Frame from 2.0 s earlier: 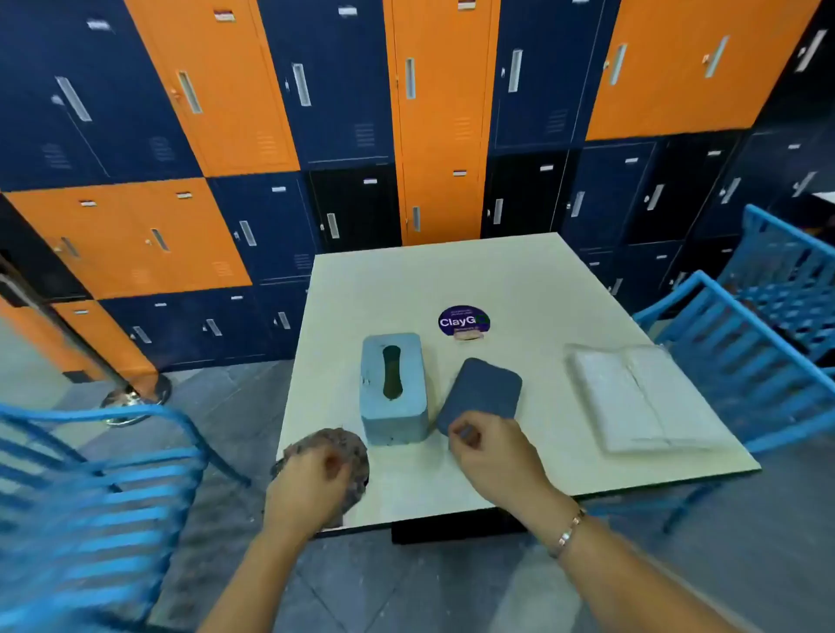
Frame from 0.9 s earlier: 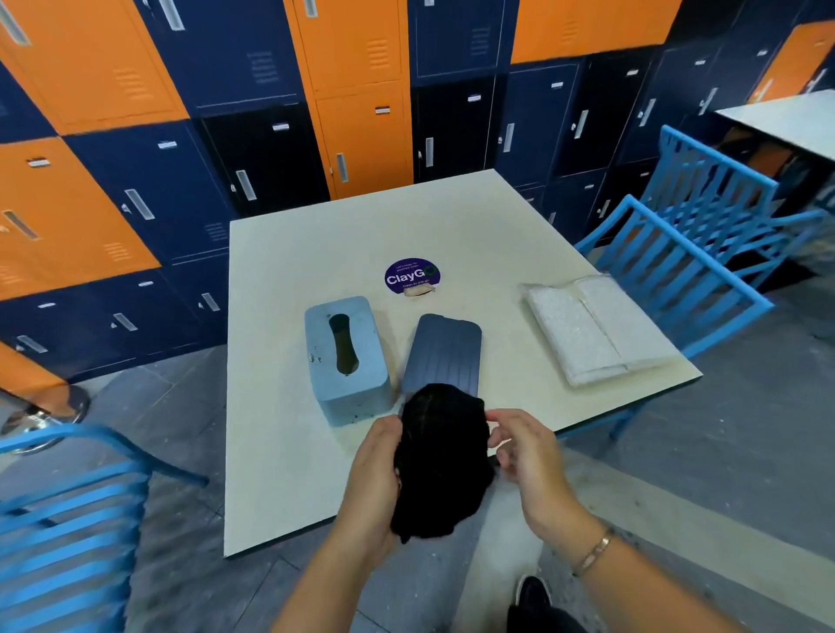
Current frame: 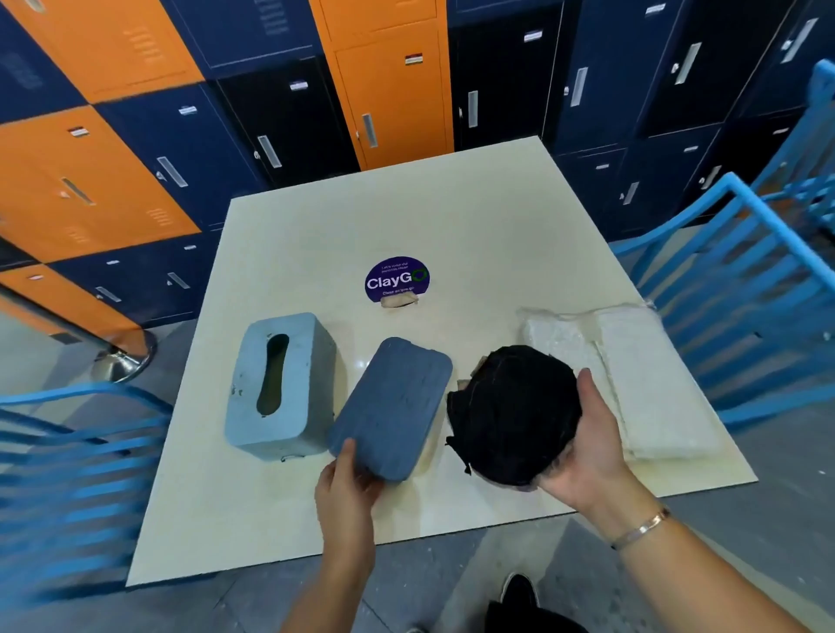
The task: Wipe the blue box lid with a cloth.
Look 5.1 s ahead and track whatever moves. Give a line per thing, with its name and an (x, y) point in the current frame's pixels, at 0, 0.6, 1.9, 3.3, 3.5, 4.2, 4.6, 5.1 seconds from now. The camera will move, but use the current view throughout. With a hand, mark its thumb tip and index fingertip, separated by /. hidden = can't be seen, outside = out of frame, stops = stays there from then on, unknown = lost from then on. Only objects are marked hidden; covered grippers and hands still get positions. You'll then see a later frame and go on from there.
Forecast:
dark grey-brown cloth: (514, 415) (520, 357) (401, 390) (388, 395) (392, 408) (431, 356) (534, 297) (473, 291)
dark blue ribbed box lid: (391, 407) (413, 391) (358, 357) (358, 335) (343, 322) (392, 328) (408, 336) (417, 318)
left hand: (352, 444)/(362, 448) (401, 422)/(390, 399) (344, 417)/(349, 369) (321, 398)/(360, 348) (296, 391)/(351, 334) (351, 371)/(386, 338) (359, 404)/(410, 345) (388, 360)/(419, 334)
right hand: (581, 369)/(514, 374) (529, 330)/(531, 309) (421, 381)/(410, 367) (379, 432)/(371, 413) (389, 411)/(404, 399) (436, 361)/(425, 344) (515, 303)/(502, 283) (444, 330)/(434, 313)

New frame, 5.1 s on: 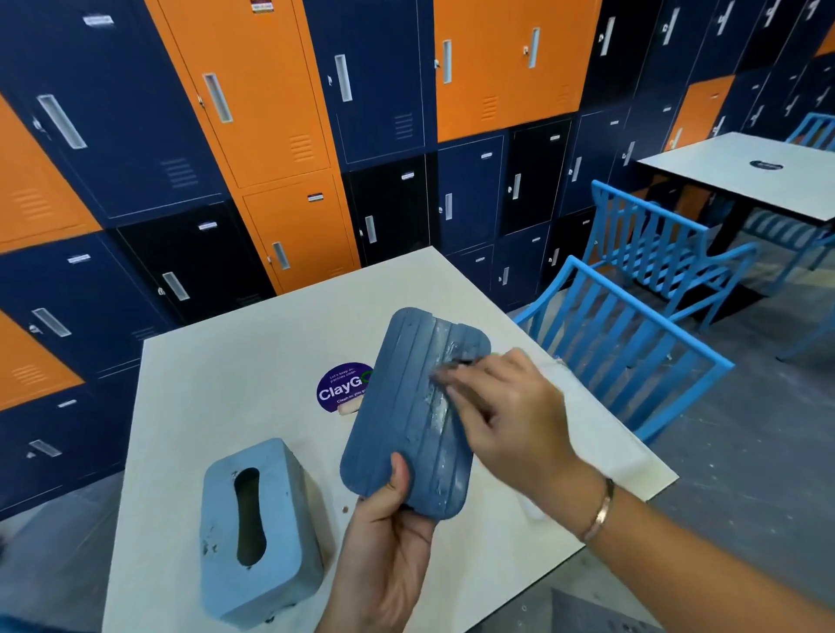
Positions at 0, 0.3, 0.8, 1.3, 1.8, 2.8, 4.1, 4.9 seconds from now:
dark grey-brown cloth: (457, 378) (501, 344) (426, 451) (489, 368) (432, 434) (426, 396) (399, 486) (468, 397)
dark blue ribbed box lid: (414, 411) (430, 422) (414, 411) (447, 432) (427, 405) (417, 473) (428, 435) (460, 366)
left hand: (406, 453)/(415, 426) (438, 486)/(433, 437) (424, 465)/(419, 434) (451, 473)/(448, 439) (417, 446)/(431, 424) (428, 504)/(420, 468) (364, 435)/(405, 454) (445, 375)/(439, 390)
right hand: (442, 415)/(429, 404) (490, 337)/(478, 330) (433, 440)/(421, 431) (502, 348)/(489, 337) (438, 436)/(432, 418) (439, 385)/(425, 369) (378, 470)/(357, 455) (478, 399)/(467, 383)

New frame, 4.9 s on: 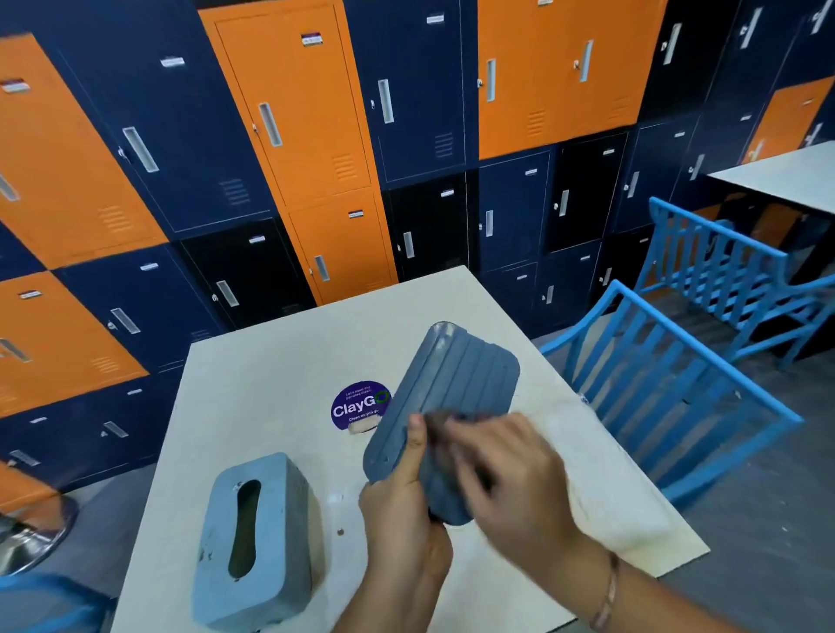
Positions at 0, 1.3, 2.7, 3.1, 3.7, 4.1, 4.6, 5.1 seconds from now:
dark grey-brown cloth: (447, 441) (382, 431) outside outside (427, 588) (427, 428) (382, 459) (404, 418)
dark blue ribbed box lid: (444, 407) (414, 446) (384, 557) (358, 554) (368, 504) (384, 486) (382, 505) (376, 480)
left hand: (421, 418)/(425, 429) (402, 445)/(395, 436) (348, 578)/(365, 558) (305, 553)/(334, 536) (285, 490)/(300, 468) (317, 480)/(347, 467) (325, 503)/(354, 495) (309, 480)/(337, 468)
right hand: (458, 445)/(448, 426) (415, 401)/(400, 389) (416, 541)/(429, 538) (385, 567)/(407, 545) (432, 522)/(424, 513) (426, 443)/(421, 428) (392, 485)/(370, 470) (425, 446)/(399, 426)

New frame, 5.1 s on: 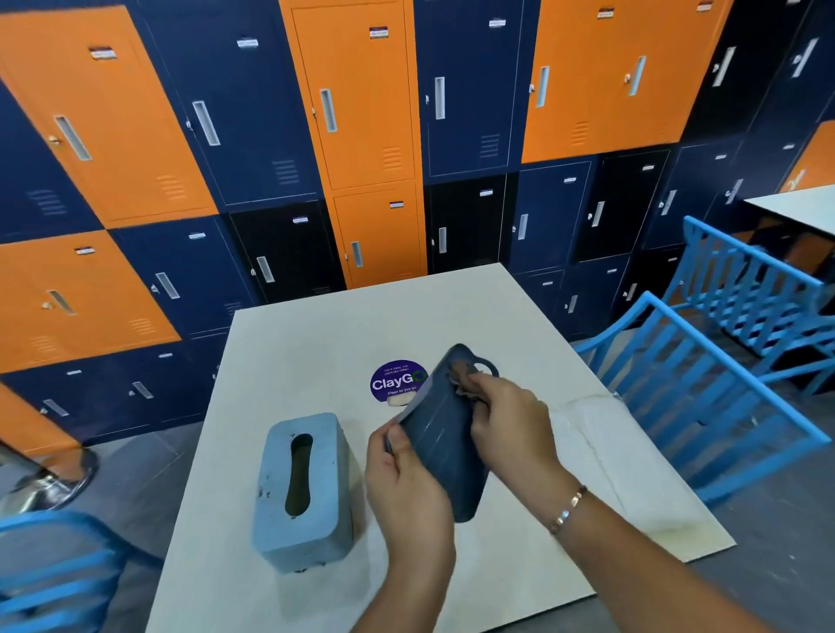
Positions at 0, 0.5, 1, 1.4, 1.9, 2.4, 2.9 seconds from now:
dark grey-brown cloth: (466, 384) (397, 421) (439, 368) (365, 435) (403, 491) (516, 473) (493, 489)
dark blue ribbed box lid: (446, 431) (422, 396) (405, 437) (402, 413) (419, 422) (483, 412) (485, 395)
left hand: (385, 424)/(411, 417) (359, 401)/(387, 399) (340, 416)/(372, 415) (332, 424)/(362, 428) (346, 431)/(375, 425) (406, 402)/(421, 392) (496, 394)/(494, 409)
right hand: (484, 410)/(459, 391) (407, 446)/(380, 426) (431, 409)/(411, 377) (390, 472)/(354, 435) (458, 472)/(389, 477) (496, 438)/(514, 407) (468, 443)/(466, 425)

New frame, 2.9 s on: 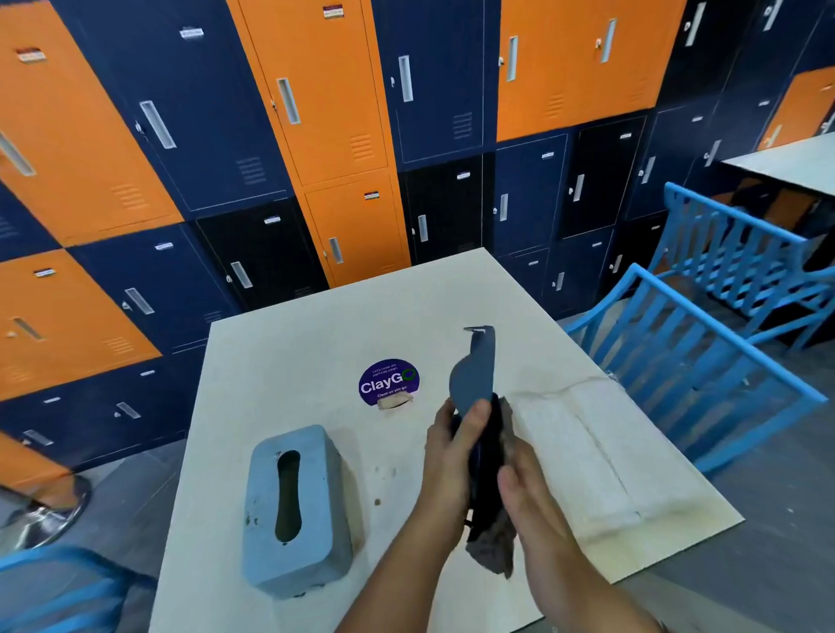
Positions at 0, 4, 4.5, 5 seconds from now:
dark grey-brown cloth: (493, 502) (500, 411) (555, 403) (523, 406)
dark blue ribbed box lid: (476, 398) (482, 449) (502, 450) (469, 404)
left hand: (488, 398)/(488, 411) (452, 397)/(496, 417) (476, 440)/(457, 421) (452, 406)/(453, 401)
right hand: (461, 457)/(460, 432) (505, 386)/(490, 382) (567, 379)/(562, 368) (528, 419)/(518, 392)

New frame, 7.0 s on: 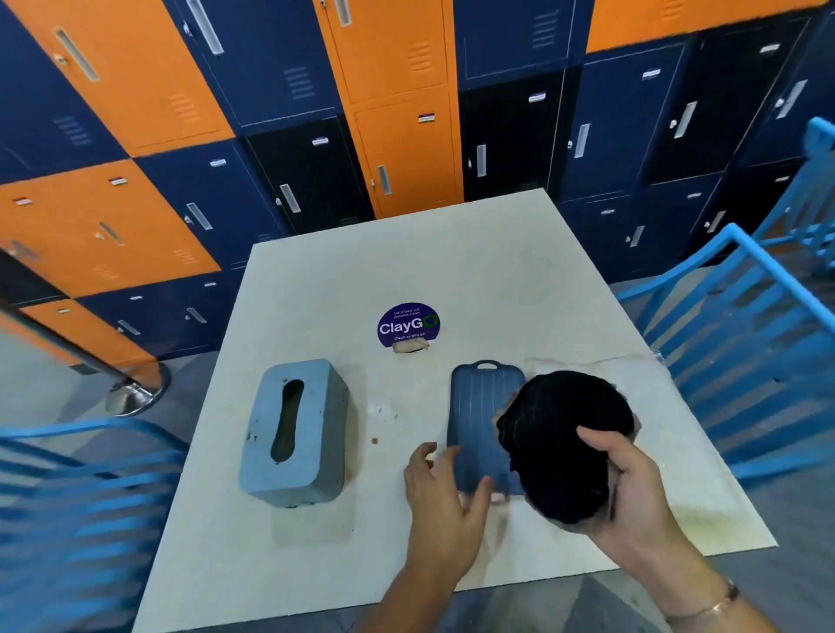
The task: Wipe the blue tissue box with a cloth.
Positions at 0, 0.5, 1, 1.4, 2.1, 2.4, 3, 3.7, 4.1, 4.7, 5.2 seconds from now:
dark grey-brown cloth: (564, 444) (388, 381) (352, 500) (378, 448) (391, 458) (372, 434) (324, 444) (303, 459) (309, 449) (267, 487) (261, 499)
light blue tissue box: (294, 432) (281, 435) (276, 433) (272, 431) (268, 447) (275, 445) (281, 444) (283, 445) (285, 444) (287, 432) (282, 433)
left hand: (486, 473)/(458, 443) (315, 491)/(247, 466) (317, 497)/(239, 458) (320, 482)/(231, 447) (275, 514)/(214, 444) (271, 518)/(226, 443) (276, 505)/(232, 446) (272, 498)/(235, 444) (276, 499)/(237, 446) (279, 501)/(238, 443) (243, 472)/(249, 442)
right hand: (575, 430)/(554, 414) (368, 409)/(367, 385) (364, 543)/(318, 536) (382, 452)/(372, 434) (398, 462)/(393, 448) (376, 424)/(379, 403) (301, 483)/(301, 444) (296, 461)/(285, 439) (292, 457)/(296, 461) (254, 487)/(258, 488) (252, 479)/(238, 485)

